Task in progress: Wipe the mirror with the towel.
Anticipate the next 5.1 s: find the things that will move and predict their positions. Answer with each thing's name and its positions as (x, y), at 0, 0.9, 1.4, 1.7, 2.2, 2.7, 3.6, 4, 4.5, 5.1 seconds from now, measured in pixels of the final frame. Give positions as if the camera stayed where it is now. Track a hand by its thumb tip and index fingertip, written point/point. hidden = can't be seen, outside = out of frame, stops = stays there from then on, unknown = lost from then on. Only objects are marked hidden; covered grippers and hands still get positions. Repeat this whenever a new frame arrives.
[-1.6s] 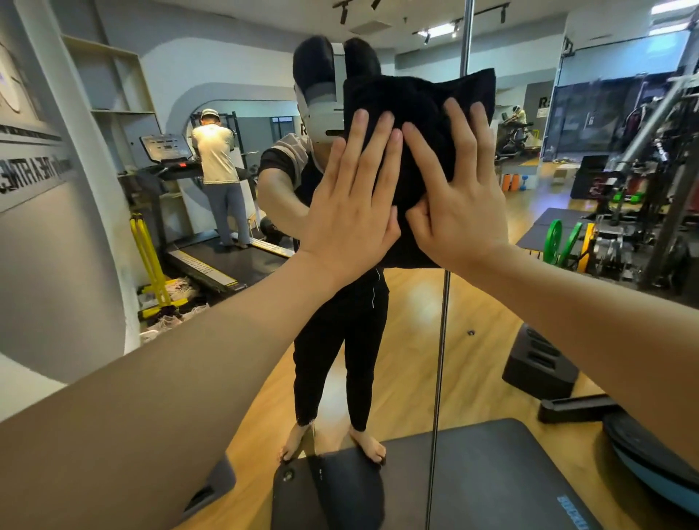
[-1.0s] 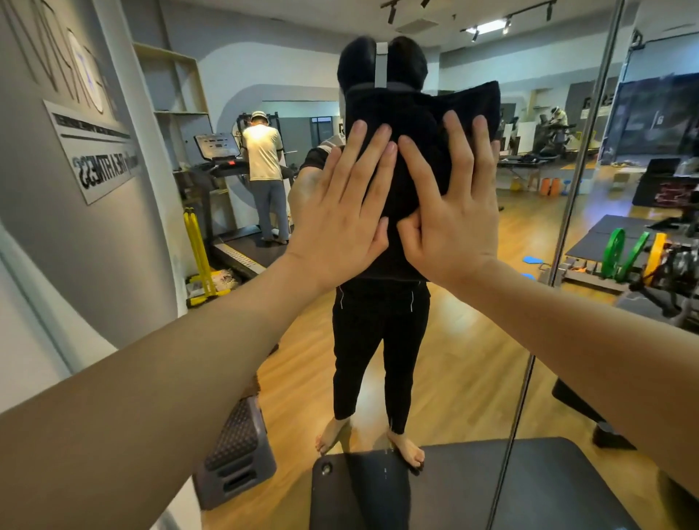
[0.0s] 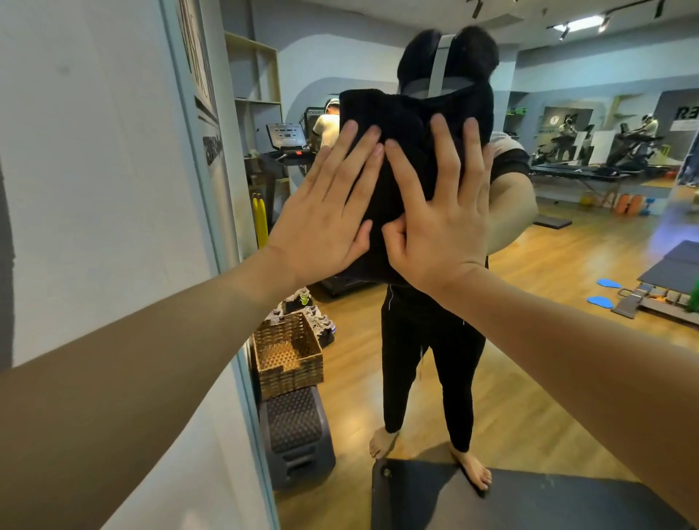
black towel: (406, 184) (256, 188) (264, 265) (286, 278) (463, 299) (416, 198) (693, 254) outside outside outside
left hand: (366, 212)/(370, 143) (230, 215)/(218, 158) (246, 295)/(236, 244) (279, 314)/(265, 257) (448, 341)/(438, 274) (379, 240)/(378, 166) (685, 303)/(674, 217) outside outside outside
right hand: (399, 206)/(404, 136) (257, 210)/(248, 152) (274, 285)/(259, 241) (309, 294)/(288, 255) (476, 306)/(464, 269) (419, 219)/(408, 162) outside outside outside outside

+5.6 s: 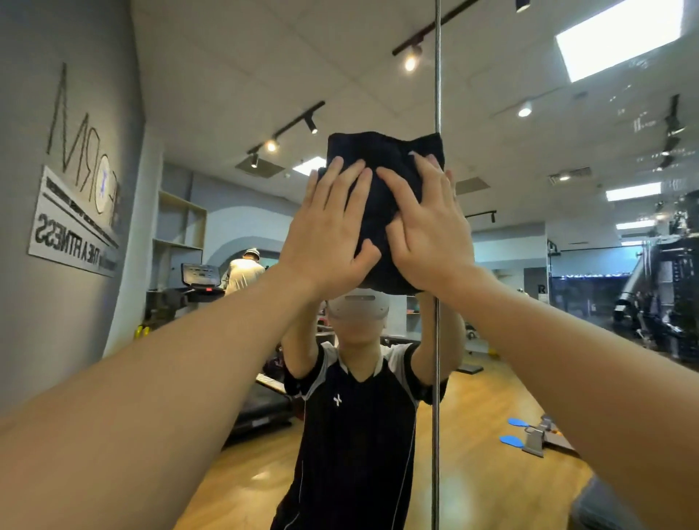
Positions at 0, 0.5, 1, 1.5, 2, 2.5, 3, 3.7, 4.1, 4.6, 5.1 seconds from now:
black towel: (384, 212) (351, 216) (234, 212) (111, 204) outside outside outside (38, 253) outside (188, 353) (148, 301)
left hand: (370, 238)/(363, 171) (325, 237)/(328, 175) (202, 232)/(215, 170) (67, 221)/(82, 163) outside outside outside outside/(8, 206) outside (172, 382)/(174, 308) (134, 332)/(129, 268)
right hand: (396, 213)/(390, 168) (342, 217)/(350, 167) (225, 213)/(238, 162) (87, 206)/(104, 154) outside outside outside (20, 249)/(23, 202) outside (196, 353)/(197, 306) (162, 304)/(158, 264)

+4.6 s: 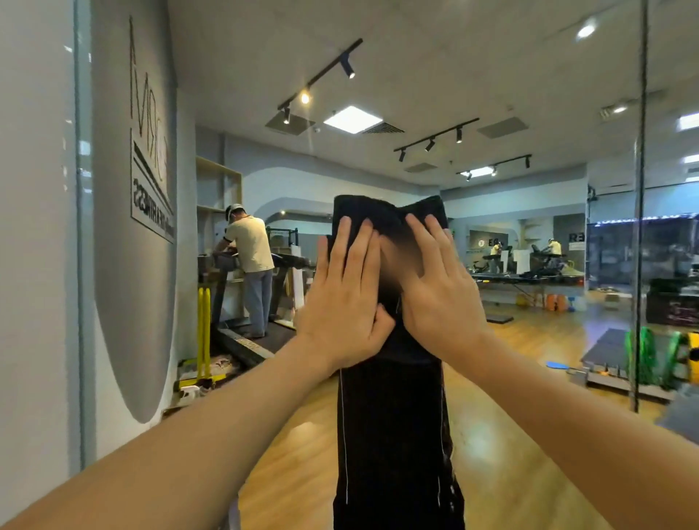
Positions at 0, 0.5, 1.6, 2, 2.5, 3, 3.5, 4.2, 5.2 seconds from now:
black towel: (391, 278) (347, 231) (598, 184) (594, 336) (540, 372) (359, 365) (212, 352) (133, 394) (250, 362)
left hand: (381, 304)/(372, 237) (342, 260)/(326, 201) (600, 204)/(584, 142) (591, 365)/(581, 298) (517, 396)/(506, 333) (340, 387)/(330, 330) (189, 379)/(174, 325) (120, 425)/(101, 372) (247, 383)/(226, 328)
right hand: (400, 276)/(391, 234) (357, 235)/(353, 195) (621, 187)/(607, 142) (611, 361)/(605, 301) (523, 395)/(529, 333) (340, 392)/(351, 330) (183, 387)/(194, 324) (119, 424)/(114, 366) (259, 365)/(251, 328)

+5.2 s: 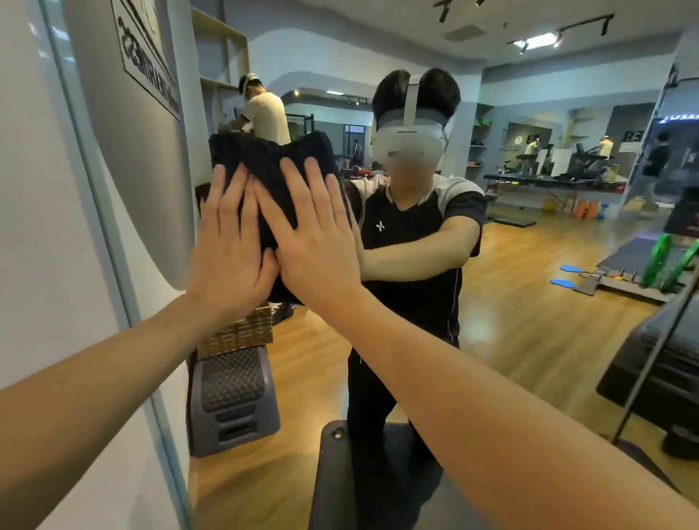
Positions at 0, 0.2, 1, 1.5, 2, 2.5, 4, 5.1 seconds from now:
black towel: (275, 214) (309, 291) (592, 114) (679, 156) (608, 361) (466, 358) (180, 340) (310, 412)
left hand: (273, 237)/(246, 175) (317, 314)/(293, 257) (587, 149)/(579, 65) (672, 196)/(675, 113) (585, 390)/(603, 330) (423, 391)/(441, 342) (169, 368)/(155, 328) (318, 446)/(303, 400)
right hand: (285, 218)/(274, 176) (324, 294)/(311, 263) (627, 104)/(617, 58) outside (613, 380)/(625, 334) (443, 386)/(455, 340) (163, 373)/(165, 332) (326, 434)/(316, 404)

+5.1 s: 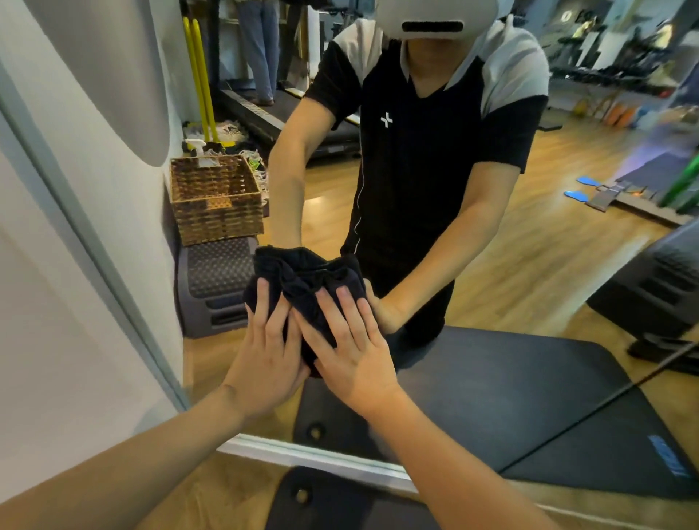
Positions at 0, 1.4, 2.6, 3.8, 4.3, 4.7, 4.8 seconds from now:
black towel: (306, 306) (615, 371) (326, 332) (216, 371) (340, 392) (468, 412) (493, 415)
left hand: (315, 342)/(298, 292) (576, 403)/(607, 371) (286, 347)/(285, 329) (227, 395)/(200, 365) (348, 423)/(332, 388) (465, 442)/(462, 413) (490, 446)/(491, 420)
right hand: (325, 330)/(315, 297) (603, 406)/(621, 369) (296, 359)/(304, 324) (220, 393)/(204, 377) (351, 417)/(342, 404) (472, 438)/(478, 424) (496, 442)/(508, 431)

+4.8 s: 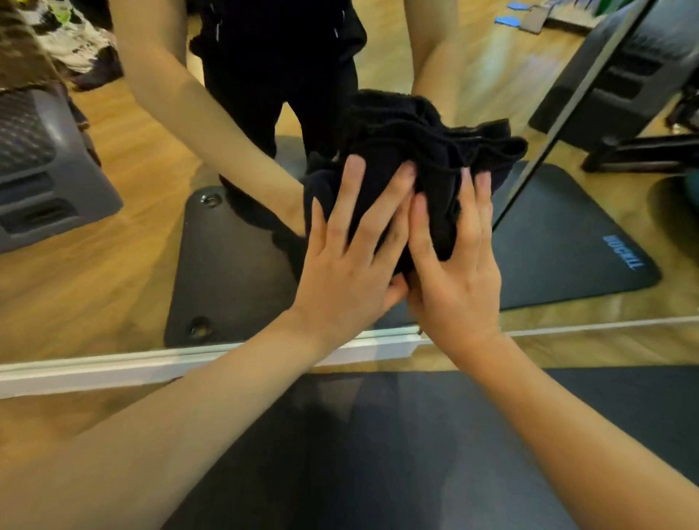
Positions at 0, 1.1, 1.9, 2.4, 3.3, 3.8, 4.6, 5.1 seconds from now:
black towel: (410, 177) (416, 297) (149, 302) outside (177, 355) (334, 339) (451, 269) hidden
left hand: (413, 241)/(404, 181) (388, 322)/(410, 303) (121, 334)/(110, 307) outside (154, 435)/(156, 372) (320, 395)/(320, 341) (429, 347)/(431, 266) unknown
right hand: (425, 236)/(437, 189) (388, 325)/(430, 297) (150, 342)/(137, 306) outside (195, 386)/(162, 358) (366, 378)/(336, 342) (495, 302)/(452, 259) unknown

